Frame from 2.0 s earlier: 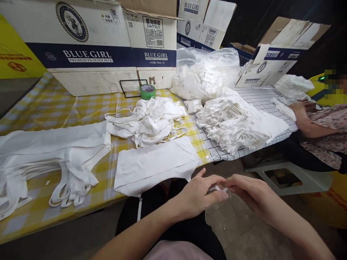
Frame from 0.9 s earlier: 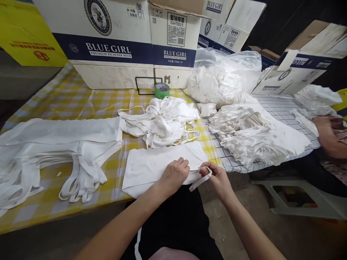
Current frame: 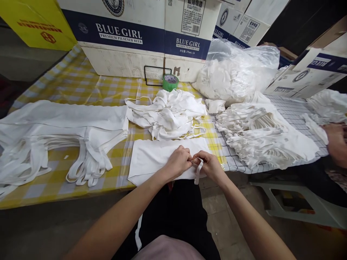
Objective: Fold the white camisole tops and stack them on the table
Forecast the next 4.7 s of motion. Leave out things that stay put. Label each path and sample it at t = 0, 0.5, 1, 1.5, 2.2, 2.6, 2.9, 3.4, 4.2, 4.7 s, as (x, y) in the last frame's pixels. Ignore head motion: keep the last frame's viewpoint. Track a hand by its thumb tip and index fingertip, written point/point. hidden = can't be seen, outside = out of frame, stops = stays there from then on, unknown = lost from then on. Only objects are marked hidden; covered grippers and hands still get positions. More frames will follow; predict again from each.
white camisole top: (165, 158) (166, 159) (171, 158) (171, 163) (168, 165) (167, 165) (166, 166) (159, 168) (166, 161) (166, 158)
left hand: (194, 161)/(192, 167) (193, 165)/(195, 166) (178, 177)/(188, 169) (137, 180)/(150, 170) (137, 179)/(149, 170) (137, 180)/(149, 174) (136, 180)/(148, 173) (191, 203)/(194, 214) (154, 176)/(156, 174) (157, 169)/(158, 170)
right hand: (196, 160)/(193, 162) (201, 166)/(196, 167) (220, 200)/(214, 189) (148, 201)/(147, 194) (195, 239)/(194, 243) unknown

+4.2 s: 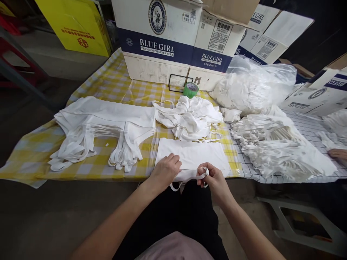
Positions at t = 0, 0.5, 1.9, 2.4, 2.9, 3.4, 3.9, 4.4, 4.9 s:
white camisole top: (191, 157) (190, 155) (191, 160) (200, 158) (225, 120) (198, 165) (201, 167) (84, 151) (117, 119)
left hand: (179, 169)/(180, 168) (182, 163)/(182, 165) (165, 144)/(158, 140) (173, 140)/(171, 140) (171, 121)/(178, 115) (159, 179)/(165, 181) (152, 172)/(158, 169) outside (71, 91)/(75, 86)
right hand: (200, 168)/(199, 173) (194, 168)/(186, 166) (221, 146)/(225, 148) (233, 148)/(230, 150) (274, 137)/(271, 133) (240, 180)/(234, 178) (250, 179)/(243, 177) (161, 127)/(165, 135) (151, 108)/(150, 111)

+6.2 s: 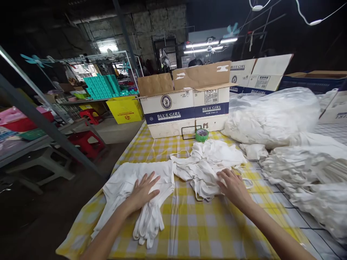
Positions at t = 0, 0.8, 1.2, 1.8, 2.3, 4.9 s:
white camisole top: (209, 180) (213, 184) (218, 186) (229, 206) (216, 234) (269, 222)
left hand: (157, 188)/(159, 176) (208, 188)/(217, 187) (210, 177)/(213, 182) (221, 181)/(216, 198) (235, 187)/(228, 202) (196, 193)/(188, 192)
right hand: (220, 180)/(217, 176) (227, 185)/(225, 188) (227, 193)/(225, 173) (247, 180)/(248, 186) (232, 196)/(226, 180) outside

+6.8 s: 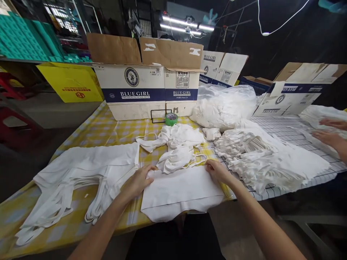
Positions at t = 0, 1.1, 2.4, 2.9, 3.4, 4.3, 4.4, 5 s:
white camisole top: (182, 192) (178, 190) (181, 190) (190, 193) (188, 193) (186, 190) (185, 190) (180, 189)
left hand: (151, 178)/(157, 170) (205, 193)/(212, 180) (216, 195)/(222, 188) (266, 246)/(267, 230) (246, 229)/(252, 247) (231, 218)/(238, 235) (231, 218)/(238, 236) (201, 194)/(202, 198)
right hand: (208, 168)/(205, 167) (211, 214)/(214, 206) unknown

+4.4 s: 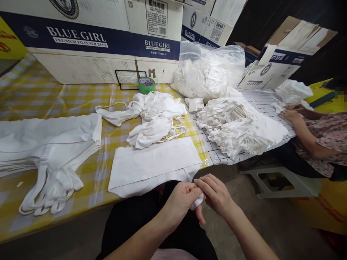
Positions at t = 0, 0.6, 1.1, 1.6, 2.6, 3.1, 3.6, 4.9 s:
white camisole top: (154, 166) (151, 165) (149, 163) (148, 163) (153, 165) (160, 164) (158, 166) (137, 177)
left hand: (203, 187)/(208, 201) (177, 166)/(177, 170) (179, 163)/(180, 166) (179, 163)/(181, 167) (176, 169)/(184, 164) (151, 174)/(162, 160) (132, 185)/(142, 171) (147, 216)/(151, 225)
right hand: (201, 188)/(193, 181) (188, 169)/(186, 169) (181, 162)/(179, 163) (184, 165)/(181, 165) (188, 201)/(187, 210) (190, 206)/(186, 203) (155, 222)/(152, 220) (170, 193)/(162, 182)

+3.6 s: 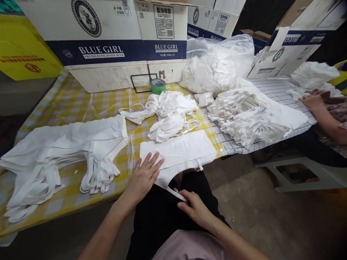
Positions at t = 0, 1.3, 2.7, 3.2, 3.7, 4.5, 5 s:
white camisole top: (178, 154) (166, 159) (170, 152) (170, 152) (171, 152) (172, 153) (174, 155)
left hand: (157, 171)/(164, 160) (178, 188)/(181, 196) (165, 162)/(167, 163) (165, 162)/(166, 164) (165, 162)/(165, 165) (165, 166)/(165, 166) (150, 168)/(156, 161)
right hand: (180, 201)/(177, 200) (192, 173)/(185, 164) (175, 161)/(168, 162) (175, 160)/(169, 161) (170, 161)/(164, 163) (168, 162)/(167, 165) (189, 187)/(189, 195)

